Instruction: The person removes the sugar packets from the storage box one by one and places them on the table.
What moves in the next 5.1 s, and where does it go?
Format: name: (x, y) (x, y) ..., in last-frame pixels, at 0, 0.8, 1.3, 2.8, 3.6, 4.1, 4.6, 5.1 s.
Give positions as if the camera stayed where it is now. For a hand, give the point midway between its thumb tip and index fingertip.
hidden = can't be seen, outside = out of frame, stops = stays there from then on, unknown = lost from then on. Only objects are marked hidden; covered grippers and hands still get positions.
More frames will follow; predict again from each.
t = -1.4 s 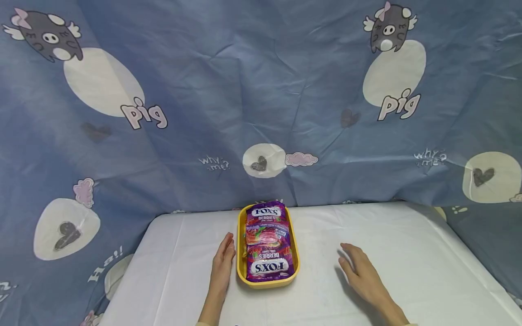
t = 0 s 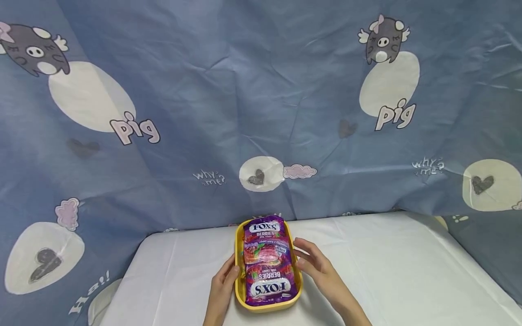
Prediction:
purple Fox's Berries candy packet: (268, 273) (267, 275) (266, 276) (264, 274) (270, 266) (277, 259) (284, 253) (290, 250)
right hand: (290, 248) (268, 251) (265, 258) (269, 256) (277, 244) (284, 239) (292, 236) (300, 234)

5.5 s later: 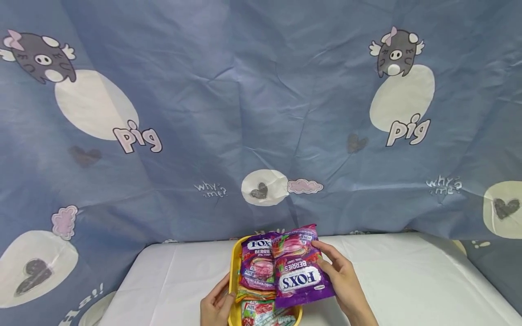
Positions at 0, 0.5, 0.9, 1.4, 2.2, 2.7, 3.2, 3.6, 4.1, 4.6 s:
purple Fox's Berries candy packet: (299, 265) (306, 267) (311, 265) (320, 263) (321, 268) (320, 275) stops
right hand: (310, 250) (316, 248) (322, 247) (330, 247) (328, 253) (328, 260) (330, 268) (330, 269) (331, 270) (344, 263)

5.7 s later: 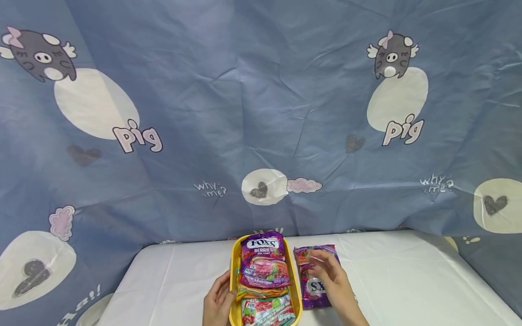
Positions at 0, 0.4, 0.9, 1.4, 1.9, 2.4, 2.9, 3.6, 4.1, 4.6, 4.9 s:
right hand: (307, 257) (292, 261) (270, 260) (264, 257) (261, 263) (261, 259) (264, 255) (264, 250) stops

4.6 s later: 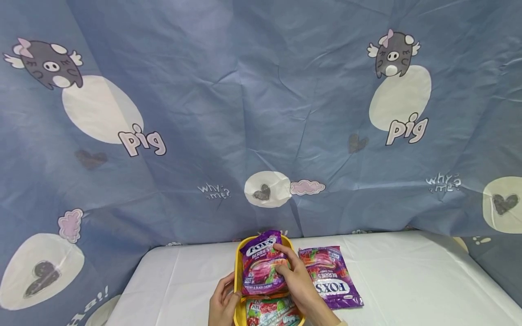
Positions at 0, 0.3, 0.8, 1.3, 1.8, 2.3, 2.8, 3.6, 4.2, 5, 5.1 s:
purple Fox's Berries candy packet: (264, 264) (266, 264) (269, 266) (274, 265) (280, 263) (290, 260) (302, 258) (311, 256) (324, 250) (340, 248) (342, 248)
right hand: (269, 253) (272, 252) (275, 254) (281, 253) (289, 251) (300, 249) (311, 248) (321, 246) (336, 242) (353, 238) (355, 237)

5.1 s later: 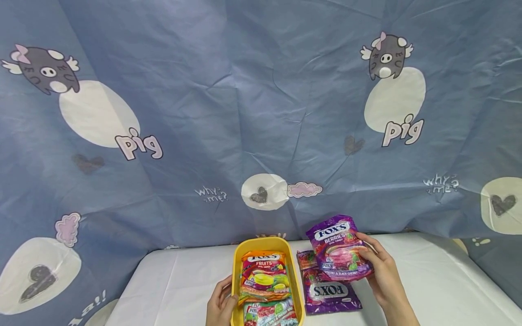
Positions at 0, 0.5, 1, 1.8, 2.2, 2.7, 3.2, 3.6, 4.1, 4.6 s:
purple Fox's Berries candy packet: (339, 250) (348, 249) (357, 249) (371, 255) (369, 262) (366, 265) (366, 267) stops
right hand: (352, 239) (361, 239) (369, 239) (383, 243) (379, 251) (380, 259) (384, 263) (392, 265) (404, 271) (399, 273)

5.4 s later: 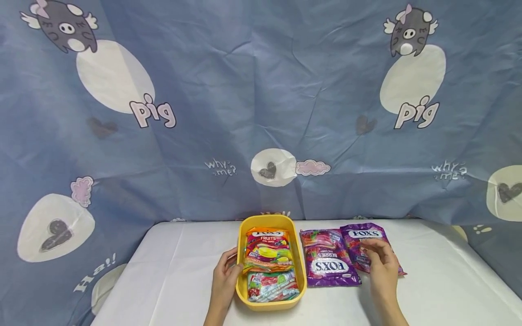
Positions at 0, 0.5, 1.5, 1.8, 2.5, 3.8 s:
right hand: (363, 244) (334, 244) (296, 247) (284, 250) (270, 245) (271, 235)

